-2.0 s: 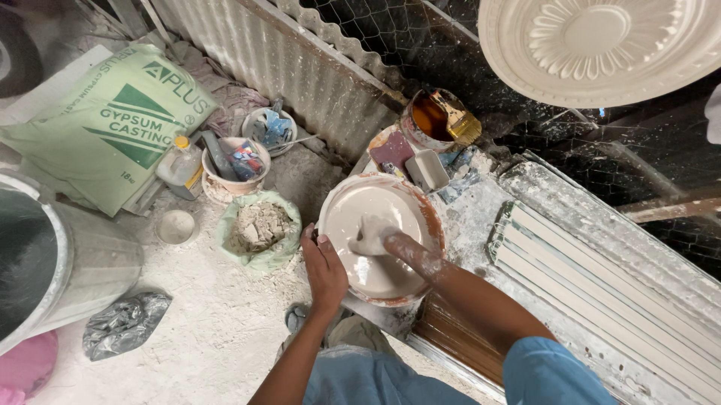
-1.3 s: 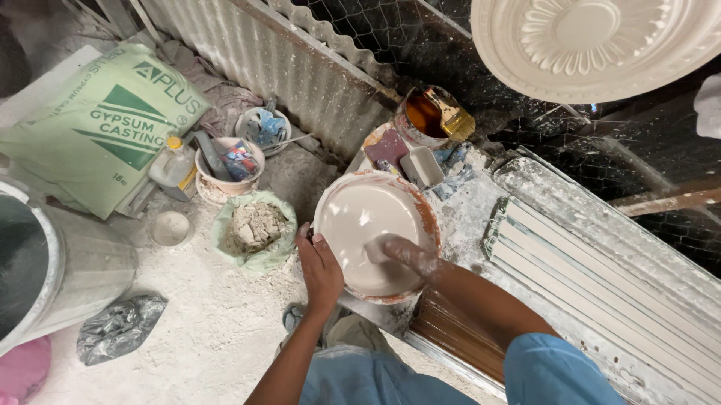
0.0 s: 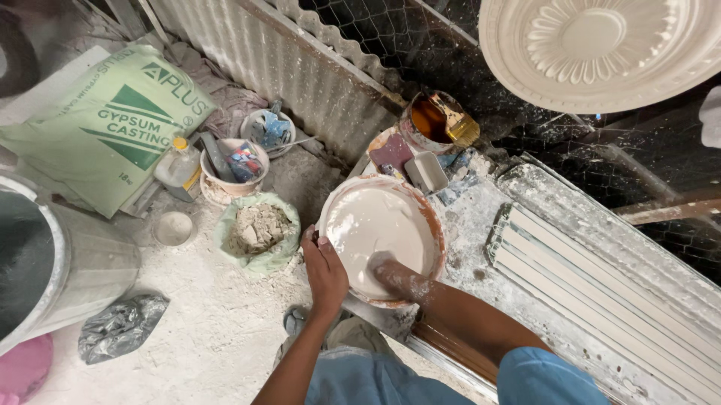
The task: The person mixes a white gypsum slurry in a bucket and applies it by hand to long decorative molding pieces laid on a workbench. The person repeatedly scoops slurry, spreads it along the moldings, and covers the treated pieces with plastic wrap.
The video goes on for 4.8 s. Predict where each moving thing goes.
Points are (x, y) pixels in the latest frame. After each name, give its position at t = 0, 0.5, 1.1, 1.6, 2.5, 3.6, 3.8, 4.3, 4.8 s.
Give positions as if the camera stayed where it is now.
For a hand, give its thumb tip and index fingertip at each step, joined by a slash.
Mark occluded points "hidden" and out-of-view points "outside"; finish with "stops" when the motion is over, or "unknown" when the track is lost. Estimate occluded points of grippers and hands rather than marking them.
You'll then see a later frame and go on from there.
right hand: (369, 279)/(371, 272) (359, 274)/(362, 266) (355, 250)/(360, 241) (351, 262)/(348, 244) (380, 260)/(379, 246) (353, 285)/(359, 276) (363, 286)/(365, 273) (372, 259)/(375, 241) (366, 270)/(370, 261)

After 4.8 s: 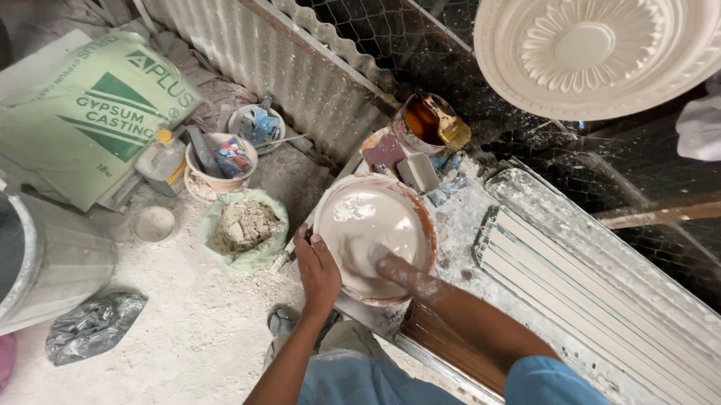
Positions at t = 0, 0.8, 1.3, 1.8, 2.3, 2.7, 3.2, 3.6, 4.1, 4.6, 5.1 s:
orange plaster-coated bucket: (374, 239) (358, 233) (342, 223) stops
small rectangular plastic scoop: (418, 173) (418, 173) (418, 173) (456, 185) (385, 216) (365, 236) (370, 231) (410, 241) (467, 314) (429, 315) (441, 325)
left hand: (316, 236)/(304, 224) (307, 235)/(300, 227) (437, 200)/(415, 199) (443, 196)/(438, 189) (384, 223)/(363, 201) (362, 251)/(371, 225) (353, 236)/(353, 219) (392, 248)/(391, 227) (445, 310)/(445, 290) (410, 312)/(411, 298) (422, 323)/(426, 306)
right hand: (356, 269)/(360, 260) (385, 234)/(382, 227) (511, 302)/(504, 297) (532, 334)/(525, 330) (515, 329)/(508, 323) (529, 367)/(525, 359) outside/(542, 402) outside outside outside outside

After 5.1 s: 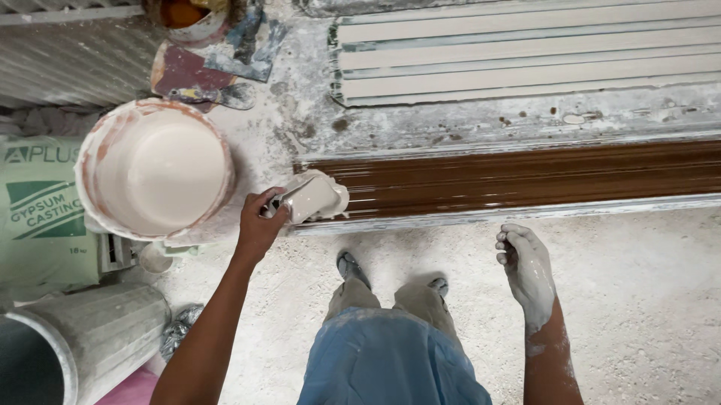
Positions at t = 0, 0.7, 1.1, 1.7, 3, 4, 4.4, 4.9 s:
small rectangular plastic scoop: (310, 197) (570, 167) outside outside outside outside (634, 183) (354, 198)
left hand: (288, 208)/(285, 190) (557, 170)/(557, 152) outside outside outside outside (647, 197)/(646, 184) (370, 213)/(348, 226)
right hand: (511, 234)/(506, 228) outside/(713, 239) outside outside outside outside (662, 156)/(650, 156) (549, 140)/(532, 145)

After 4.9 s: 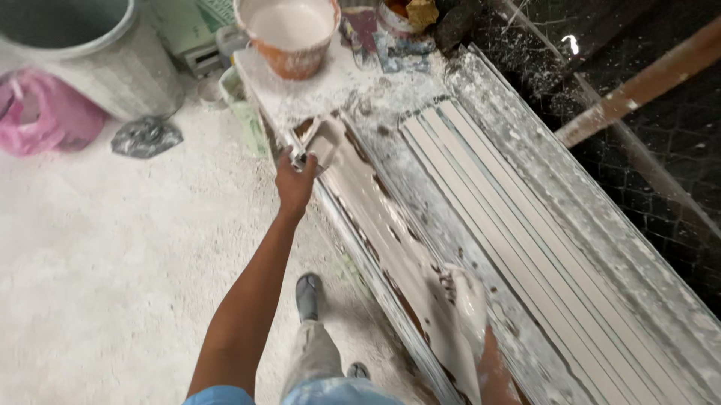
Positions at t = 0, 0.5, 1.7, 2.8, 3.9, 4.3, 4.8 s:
small rectangular plastic scoop: (320, 144) (332, 73) hidden hidden hidden hidden hidden
left hand: (314, 157)/(295, 152) (323, 87)/(314, 89) (410, 278)/(386, 258) outside outside outside outside
right hand: (451, 273)/(441, 266) (375, 176)/(372, 173) (413, 275)/(408, 249) outside outside outside outside

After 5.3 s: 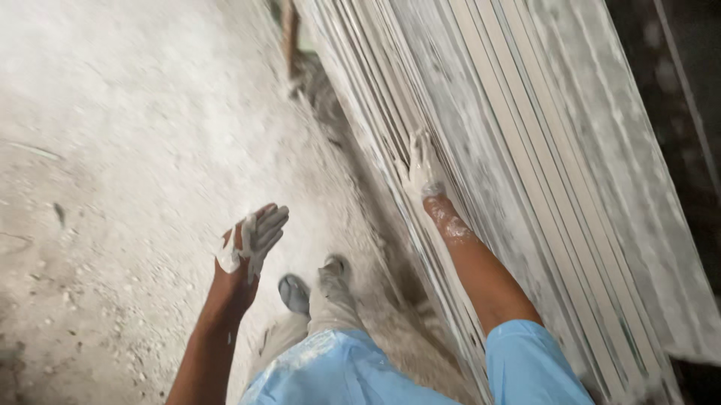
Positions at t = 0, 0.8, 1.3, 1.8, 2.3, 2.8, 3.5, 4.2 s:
left hand: (246, 221)/(272, 209) outside outside outside outside outside outside outside
right hand: (395, 158)/(420, 127) outside outside outside outside outside outside outside

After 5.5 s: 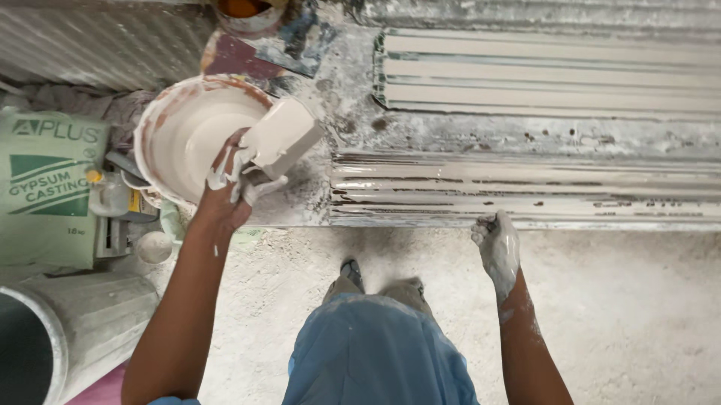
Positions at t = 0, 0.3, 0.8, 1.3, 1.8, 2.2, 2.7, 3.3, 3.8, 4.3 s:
small rectangular plastic scoop: (282, 136) (343, 168) (330, 185) (325, 187) (393, 184) (526, 179) outside outside outside outside
left hand: (248, 148)/(256, 133) (309, 172)/(317, 160) (308, 192)/(309, 179) (306, 195)/(305, 180) (372, 188)/(370, 169) (502, 180)/(503, 163) outside outside outside outside
right hand: (501, 212)/(489, 219) (504, 217)/(491, 224) (497, 216)/(484, 223) (502, 213)/(488, 220) (547, 231)/(531, 236) (645, 250)/(633, 255) outside outside outside outside

